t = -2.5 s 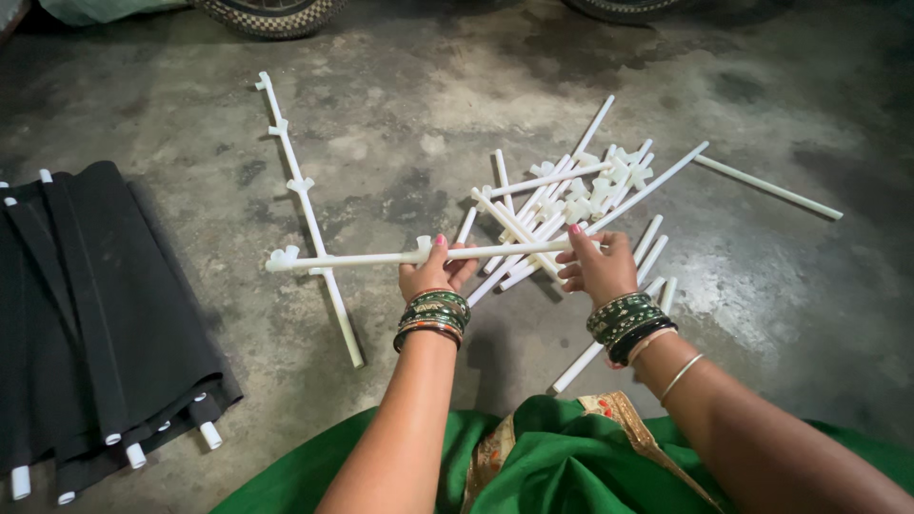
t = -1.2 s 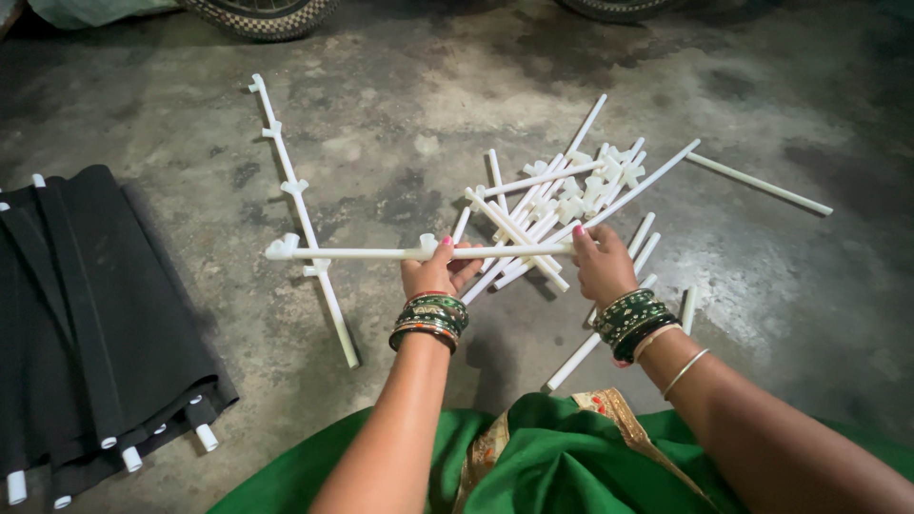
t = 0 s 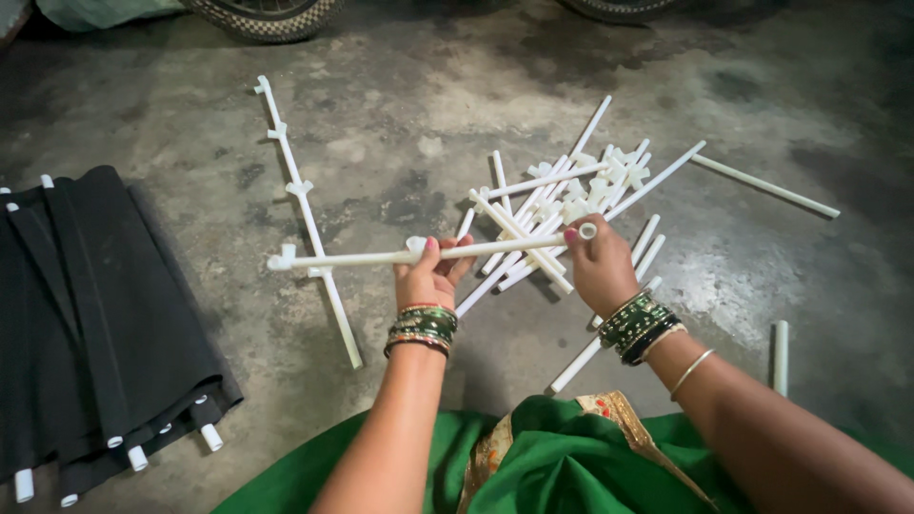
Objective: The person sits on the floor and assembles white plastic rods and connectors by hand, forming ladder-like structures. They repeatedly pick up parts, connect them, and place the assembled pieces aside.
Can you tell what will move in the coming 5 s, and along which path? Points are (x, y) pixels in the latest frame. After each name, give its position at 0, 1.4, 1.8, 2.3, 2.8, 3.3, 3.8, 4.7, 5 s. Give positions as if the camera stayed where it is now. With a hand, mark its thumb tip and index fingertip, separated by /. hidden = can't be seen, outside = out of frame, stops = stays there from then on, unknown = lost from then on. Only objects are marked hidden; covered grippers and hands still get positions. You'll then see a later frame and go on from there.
white rod assembly with connectors: (417, 256) (453, 247) (517, 246) (799, 240) (904, 270) (724, 223) (454, 234) (385, 277) (381, 278)
white plastic connector: (586, 233) (589, 290) (672, 282) outside outside outside (638, 268) (545, 262) (542, 260)
short white rod: (780, 357) (780, 357) (780, 357) (780, 357) (780, 357) outside (787, 257) (635, 255) (632, 260)
left hand: (435, 238)/(428, 238) (478, 240)/(465, 231) (544, 236)/(532, 230) (849, 242)/(820, 234) outside (759, 217)/(754, 221) (484, 217)/(488, 221) (410, 261)/(397, 263) (407, 261)/(395, 264)
right hand: (570, 233)/(576, 234) (590, 266)/(580, 286) (674, 228)/(656, 252) outside outside (902, 352)/(889, 356) (682, 258)/(677, 257) (584, 260)/(576, 258) (583, 259)/(575, 258)

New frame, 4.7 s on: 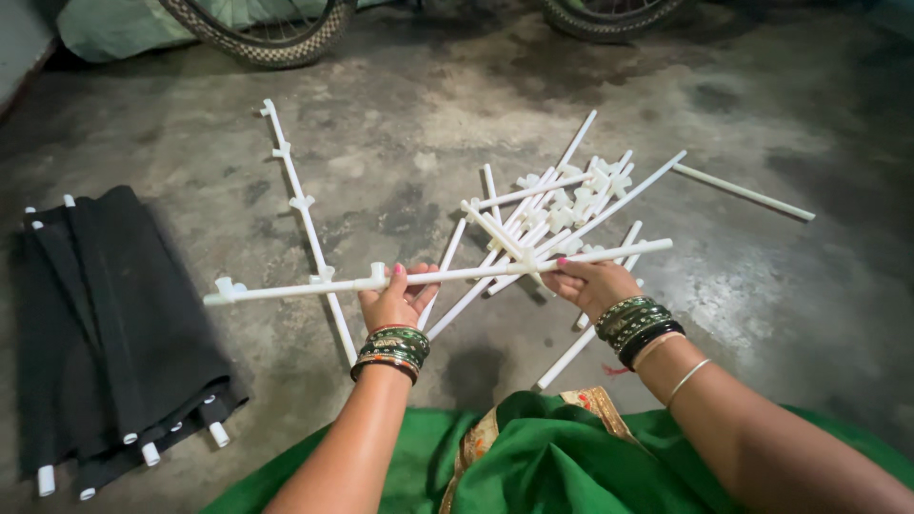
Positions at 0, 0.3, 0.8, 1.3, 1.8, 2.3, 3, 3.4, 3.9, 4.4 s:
white rod assembly with connectors: (377, 281) (373, 282) (361, 284) (359, 283) (358, 282) (357, 281) (353, 279) (356, 267) (351, 267) (331, 260)
white plastic connector: (528, 264) (525, 263) (510, 255) (501, 235) (502, 233) (504, 234) (506, 245) (508, 247) (512, 259) (488, 266)
short white rod: (606, 254) (604, 257) (594, 255) (581, 256) (583, 256) (584, 256) (591, 240) (582, 248) (582, 268) (572, 287)
left hand: (400, 265)/(388, 268) (398, 266)/(387, 269) (400, 265)/(357, 269) (394, 261)/(354, 273) (396, 261)/(354, 272) (397, 260)/(355, 268) (395, 260)/(357, 264) (401, 251)/(364, 254) (392, 257)/(350, 259) (414, 251)/(410, 254)
right hand: (564, 262)/(558, 260) (563, 261)/(556, 260) (547, 253)/(539, 256) (540, 242)/(533, 242) (541, 243)/(535, 241) (540, 242)/(535, 242) (543, 242)/(536, 244) (533, 244)/(525, 254) (531, 270)/(536, 262) (513, 282)/(519, 275)

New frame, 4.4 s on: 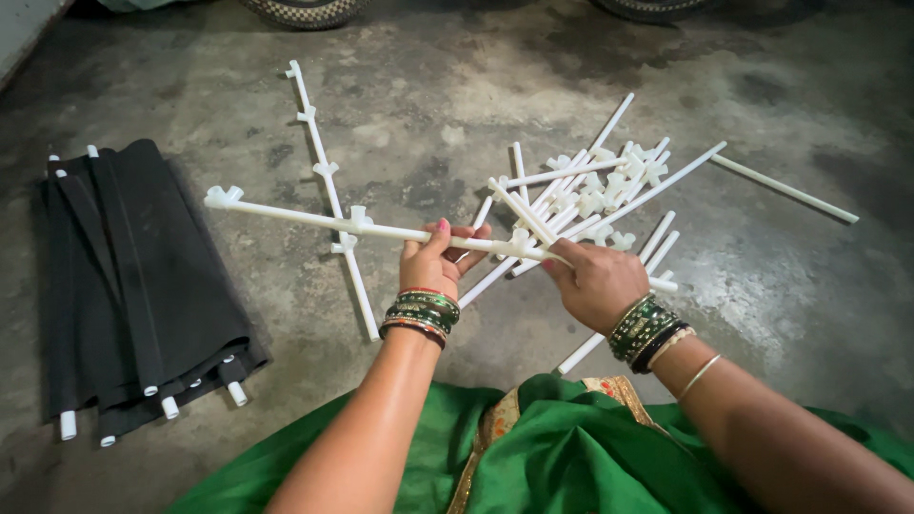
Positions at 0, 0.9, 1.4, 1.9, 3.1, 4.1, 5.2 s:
white rod assembly with connectors: (360, 226) (345, 220) (336, 214) (344, 203) (319, 268) (337, 265) (342, 264)
white plastic connector: (520, 244) (508, 237) (492, 235) (505, 244) (423, 234) (430, 238) (432, 241)
short white rod: (607, 271) (577, 260) (570, 256) (560, 271) (493, 221) (501, 228) (503, 231)
left hand: (444, 223)/(439, 226) (432, 216)/(427, 219) (416, 211)/(414, 216) (437, 217)/(428, 217) (391, 237)/(388, 237) (399, 242)/(394, 241) (402, 242)/(398, 241)
right hand: (547, 261)/(553, 254) (557, 255)/(556, 248) (536, 263)/(538, 242) (545, 270)/(541, 258) (585, 266)/(575, 246) (550, 287)/(534, 261) (538, 279)/(531, 267)

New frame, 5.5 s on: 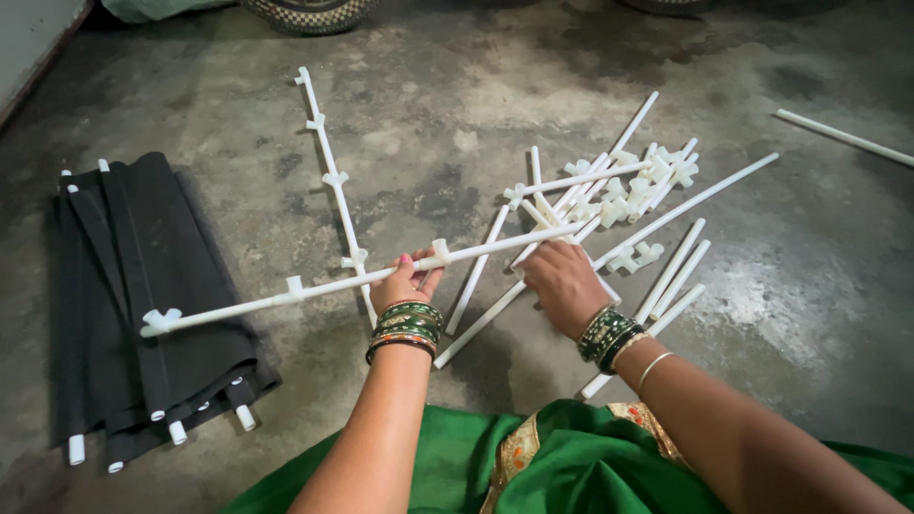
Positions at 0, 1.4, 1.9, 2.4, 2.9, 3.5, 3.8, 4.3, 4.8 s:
white rod assembly with connectors: (350, 281) (361, 277) (364, 273) (375, 268) (382, 268) (384, 264) (384, 260) (387, 225) (379, 240)
white plastic connector: (438, 254) (448, 256) (452, 253) (461, 249) (469, 253) (483, 255) (483, 255) (492, 256) (472, 246)
short white rod: (516, 241) (523, 249) (527, 245) (539, 247) (548, 251) (561, 261) (561, 264) (564, 284) (555, 259)
white plastic connector: (623, 260) (618, 261) (640, 262) (651, 260) (639, 260) (655, 256) (651, 263) (637, 301) (638, 268)
short white rod: (568, 254) (612, 349) stops
left hand: (407, 257)/(405, 255) (416, 257)/(410, 259) (421, 254)/(415, 255) (426, 249)/(422, 250) (437, 251)/(429, 254) (445, 250)/(443, 251) (443, 249)/(441, 250) (455, 242)/(448, 240) (431, 236)/(425, 235)
right hand: (531, 279)/(522, 269) (629, 277)/(616, 245) (628, 261)/(634, 258) (663, 246)/(651, 240) (641, 247)/(630, 243) (641, 246)/(643, 246) (637, 254)/(639, 258) (623, 285)/(621, 285) (639, 237)/(635, 249)

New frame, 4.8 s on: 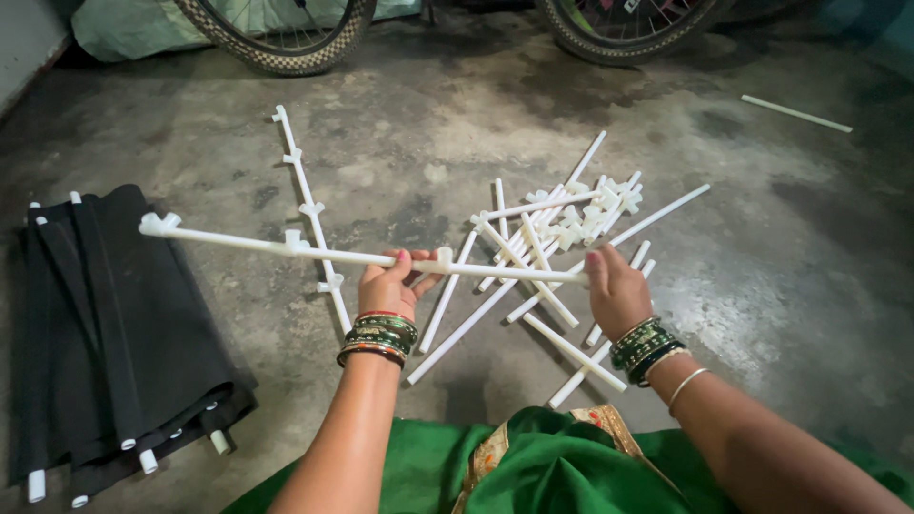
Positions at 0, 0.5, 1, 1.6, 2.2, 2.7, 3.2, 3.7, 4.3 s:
white rod assembly with connectors: (357, 258) (363, 245) (357, 257) (357, 239) (347, 278) (346, 274) (360, 240) (330, 254) (328, 268)
white plastic connector: (444, 263) (465, 266) (455, 263) (462, 264) (449, 285) (449, 281) (433, 254) (404, 262) (399, 271)
short white rod: (520, 273) (536, 284) (527, 271) (529, 286) (521, 296) (519, 297) (506, 278) (480, 274) (472, 283)
white plastic connector: (591, 277) (602, 295) (596, 272) (593, 297) (593, 297) (586, 306) (569, 291) (554, 280) (540, 286)
left hand: (406, 254)/(401, 253) (427, 251)/(419, 251) (397, 245)/(399, 247) (408, 240)/(406, 240) (319, 256)/(340, 272) (314, 252)/(338, 266) (437, 248)/(429, 250) (426, 261)/(406, 253) (422, 270)/(401, 263)
right hand: (591, 250)/(589, 262) (611, 258)/(594, 290) (605, 244)/(603, 265) (604, 264)/(590, 288) (598, 264)/(590, 275) (593, 273)/(578, 293) (569, 259)/(563, 285) (579, 260)/(553, 269) (599, 289)/(599, 284)

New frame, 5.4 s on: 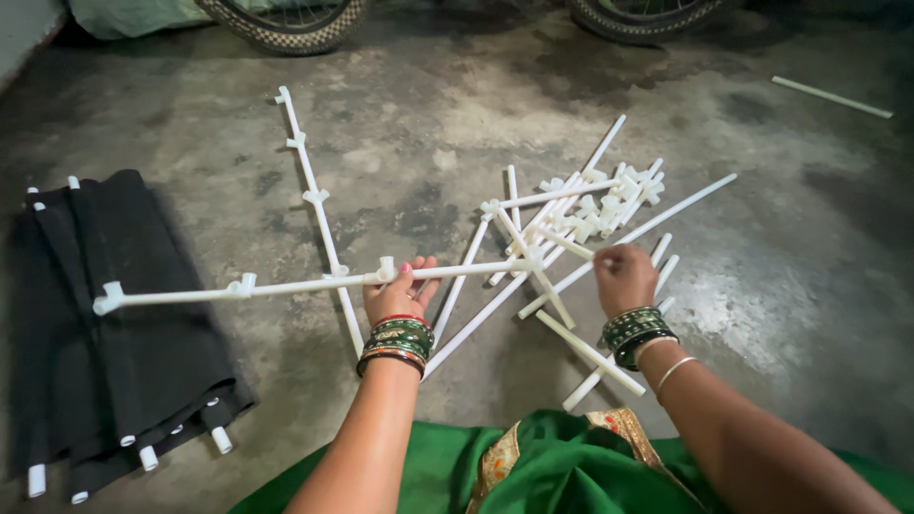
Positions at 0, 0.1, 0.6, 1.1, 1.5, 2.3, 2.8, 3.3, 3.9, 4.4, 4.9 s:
white rod assembly with connectors: (317, 284) (316, 288) (312, 290) (308, 290) (316, 290) (318, 288) (313, 288) (309, 279) (290, 273) (300, 253) (300, 227)
white plastic connector: (386, 271) (381, 272) (375, 269) (376, 269) (381, 270) (382, 268) (381, 267) (376, 268) (363, 258) (369, 249) (373, 239)
short white rod: (460, 270) (454, 266) (450, 261) (453, 260) (457, 262) (458, 261) (459, 259) (457, 267) (446, 255) (451, 262) (455, 270)
white plastic connector: (530, 261) (525, 252) (524, 243) (528, 243) (529, 245) (532, 243) (532, 242) (532, 258) (521, 243) (527, 263) (528, 286)
short white rod: (571, 246) (584, 248) (584, 321) (583, 281) (632, 249) (615, 255) (616, 258) (613, 268) (595, 246) (615, 283) (591, 312)
left hand: (409, 269)/(389, 264) (406, 267)/(386, 263) (400, 264)/(387, 259) (400, 265)/(383, 261) (405, 265)/(391, 260) (405, 264)/(388, 261) (409, 262)/(385, 261) (413, 263)/(395, 264) (401, 254)/(381, 254) (402, 250)/(389, 248) (403, 248)/(394, 244)
right hand: (601, 261)/(601, 259) (635, 241)/(639, 237) (598, 258)/(612, 239) (585, 262)/(586, 263) (645, 240)/(638, 239) (624, 244)/(615, 243) (617, 244)/(608, 248) (609, 256)/(605, 256) (594, 249)/(593, 265) (567, 281)/(568, 264) (563, 307)/(556, 329)

